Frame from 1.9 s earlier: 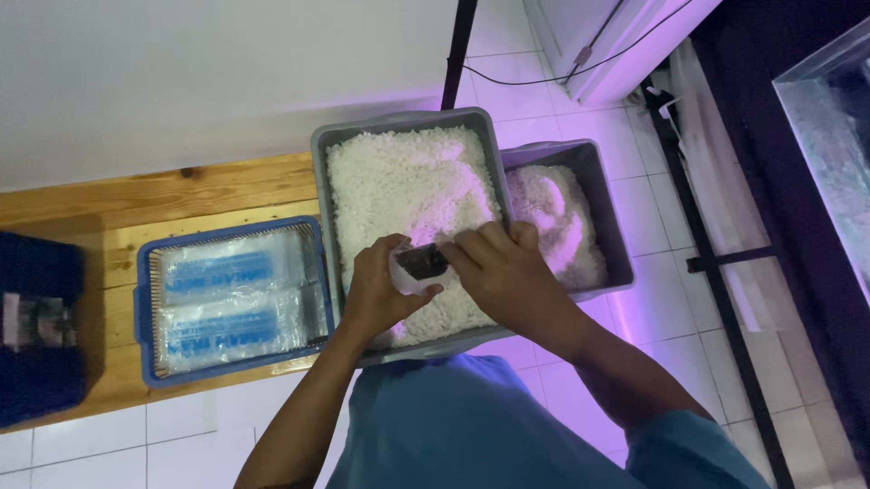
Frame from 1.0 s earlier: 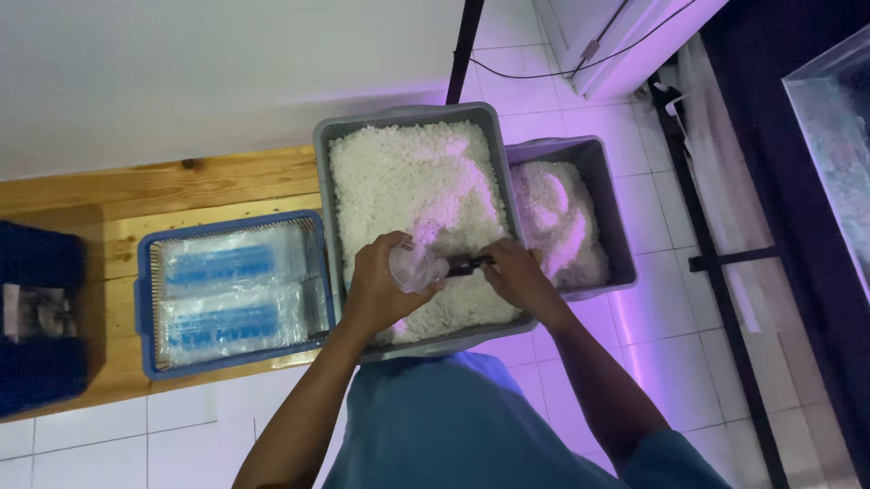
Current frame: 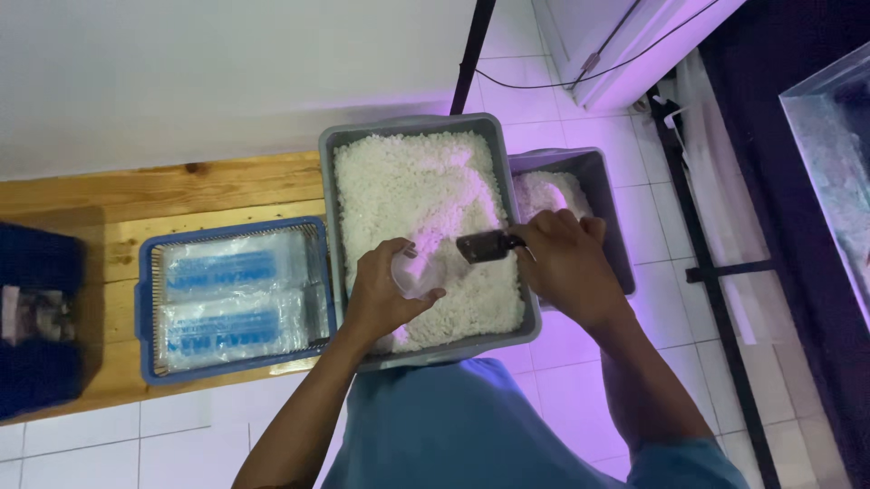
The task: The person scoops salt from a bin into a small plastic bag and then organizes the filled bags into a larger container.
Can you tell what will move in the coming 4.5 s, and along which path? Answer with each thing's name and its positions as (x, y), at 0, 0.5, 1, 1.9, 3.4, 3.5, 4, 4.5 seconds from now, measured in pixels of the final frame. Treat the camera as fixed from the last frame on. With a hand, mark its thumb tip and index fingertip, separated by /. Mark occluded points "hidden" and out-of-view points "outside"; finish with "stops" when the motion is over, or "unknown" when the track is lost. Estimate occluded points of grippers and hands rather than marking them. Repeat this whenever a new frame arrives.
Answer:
small black scoop: (495, 244) (456, 298) (504, 248) (460, 276) (475, 300) (460, 312) (485, 278) (439, 263)
right hand: (521, 255)/(518, 234) (458, 293)/(477, 280) (531, 257)/(526, 239) (474, 276)/(469, 269) (488, 302)/(489, 293) (479, 309)/(480, 299) (503, 281)/(497, 269) (468, 267)/(454, 254)

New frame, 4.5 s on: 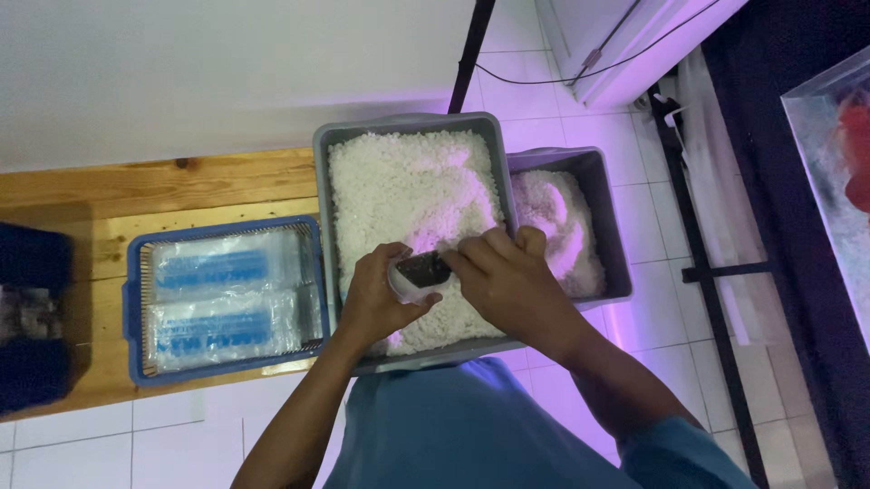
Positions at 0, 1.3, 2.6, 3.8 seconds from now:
small black scoop: (432, 266) (537, 320) stops
clear salt bag with blue lettering: (411, 278) (441, 275) (451, 288) (442, 278)
left hand: (434, 296)/(407, 250) (461, 305)/(403, 207) (415, 291)/(425, 228) (450, 315)/(430, 263)
right hand: (462, 270)/(448, 257) (436, 326)/(428, 286) (457, 338)/(449, 299) (443, 342)/(432, 314)

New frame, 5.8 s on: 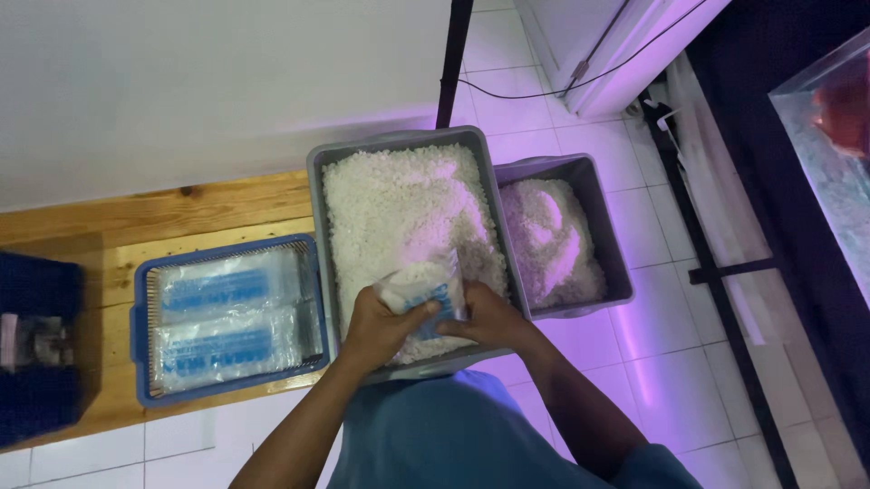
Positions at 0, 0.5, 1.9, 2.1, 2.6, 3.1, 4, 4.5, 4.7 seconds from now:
clear salt bag with blue lettering: (423, 297) (400, 282) (411, 286) (410, 291) (410, 297) (408, 308) (401, 278) (392, 262) (385, 271)
left hand: (434, 307)/(430, 282) (413, 294)/(407, 274) (425, 293)/(420, 277) (422, 295)/(415, 294) (420, 302)/(412, 296) (425, 316)/(416, 298) (421, 289)/(417, 268) (416, 272)/(415, 269) (420, 275)/(413, 276)
right hand: (433, 326)/(424, 305) (484, 260)/(473, 278) (433, 267)/(433, 259) (425, 264)/(427, 254) (445, 269)/(445, 241) (433, 277)/(442, 282) (405, 249)/(416, 248) (391, 254)/(392, 228) (374, 248)/(380, 248)

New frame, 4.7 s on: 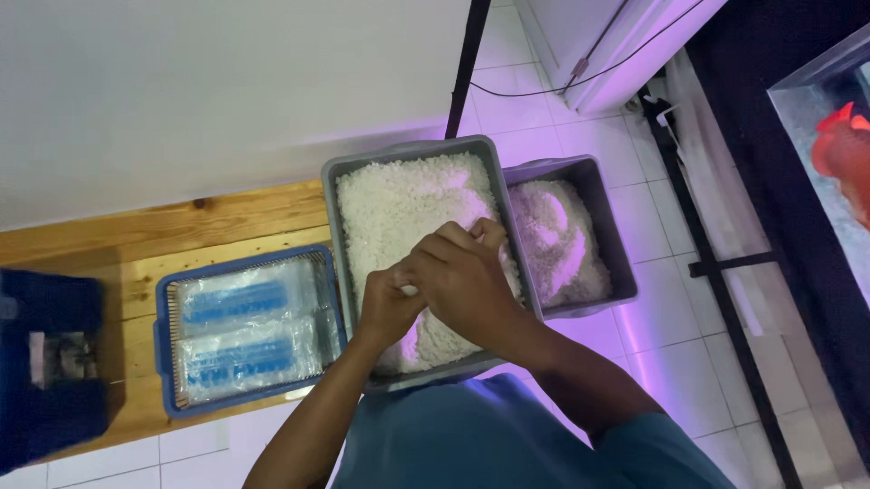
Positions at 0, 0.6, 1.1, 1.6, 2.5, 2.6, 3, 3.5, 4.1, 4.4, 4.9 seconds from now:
clear salt bag with blue lettering: (409, 287) (401, 294) (411, 288) (424, 289) (429, 314) (428, 320) (383, 329) (211, 364) (130, 378) (40, 399) outside
left hand: (440, 288)/(434, 288) (430, 291)/(423, 287) (435, 292)/(429, 279) (443, 293)/(434, 271) (431, 283)/(424, 284) (434, 297)/(426, 286) (387, 304)/(386, 299) (207, 322)/(224, 322) (123, 342)/(143, 337) (33, 368)/(47, 361) outside
right hand: (402, 267)/(407, 267) (394, 268)/(399, 283) (415, 270)/(419, 274) (439, 258)/(449, 263) (424, 326)/(414, 327) (424, 329)/(414, 327) (379, 351)/(374, 345) (222, 391)/(221, 377) (159, 401)/(167, 395) (86, 420)/(98, 412) outside

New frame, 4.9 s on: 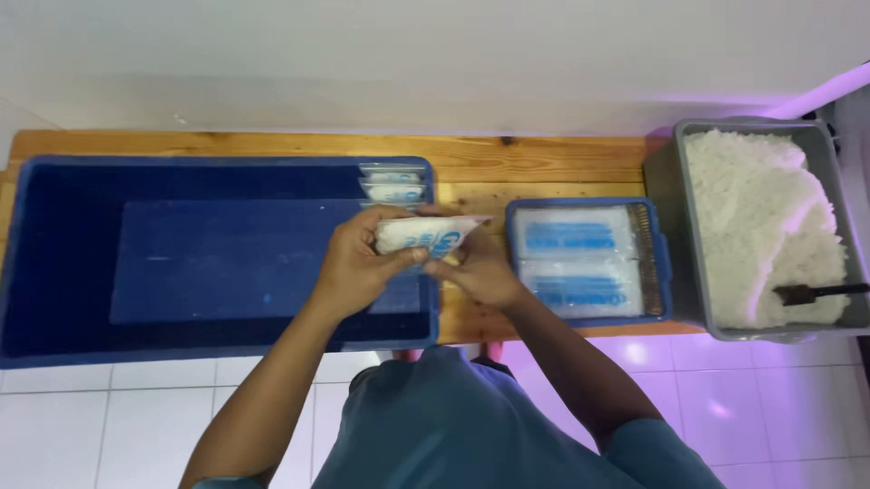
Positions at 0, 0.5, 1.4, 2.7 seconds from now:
clear salt bag with blue lettering: (424, 238) (392, 241) (394, 247) (404, 243)
left hand: (422, 253)/(411, 218) (400, 248)/(392, 231) (399, 265)/(365, 245) (595, 306)/(600, 292)
right hand: (417, 263)/(415, 223) (411, 228)/(410, 223) (414, 232)/(417, 219) (614, 292)/(628, 269)

